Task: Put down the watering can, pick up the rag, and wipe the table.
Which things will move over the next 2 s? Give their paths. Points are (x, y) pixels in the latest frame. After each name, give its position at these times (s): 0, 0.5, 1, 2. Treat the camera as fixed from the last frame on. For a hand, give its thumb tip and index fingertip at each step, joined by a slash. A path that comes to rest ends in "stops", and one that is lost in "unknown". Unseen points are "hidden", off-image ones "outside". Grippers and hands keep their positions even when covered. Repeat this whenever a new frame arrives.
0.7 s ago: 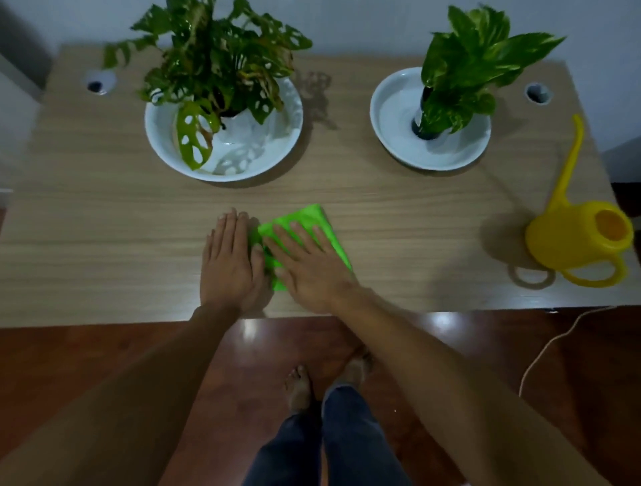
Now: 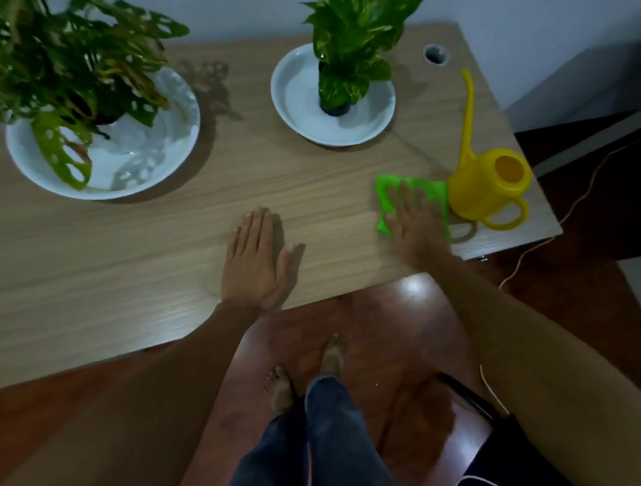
green rag: (412, 207) (383, 197) (381, 217) (391, 215)
left hand: (287, 244)/(265, 213) (327, 221)/(306, 196) (338, 173)/(346, 196) (368, 211)/(353, 212)
right hand: (392, 212)/(396, 187) (361, 204)/(360, 180) (397, 180)/(371, 196) (418, 201)/(424, 179)

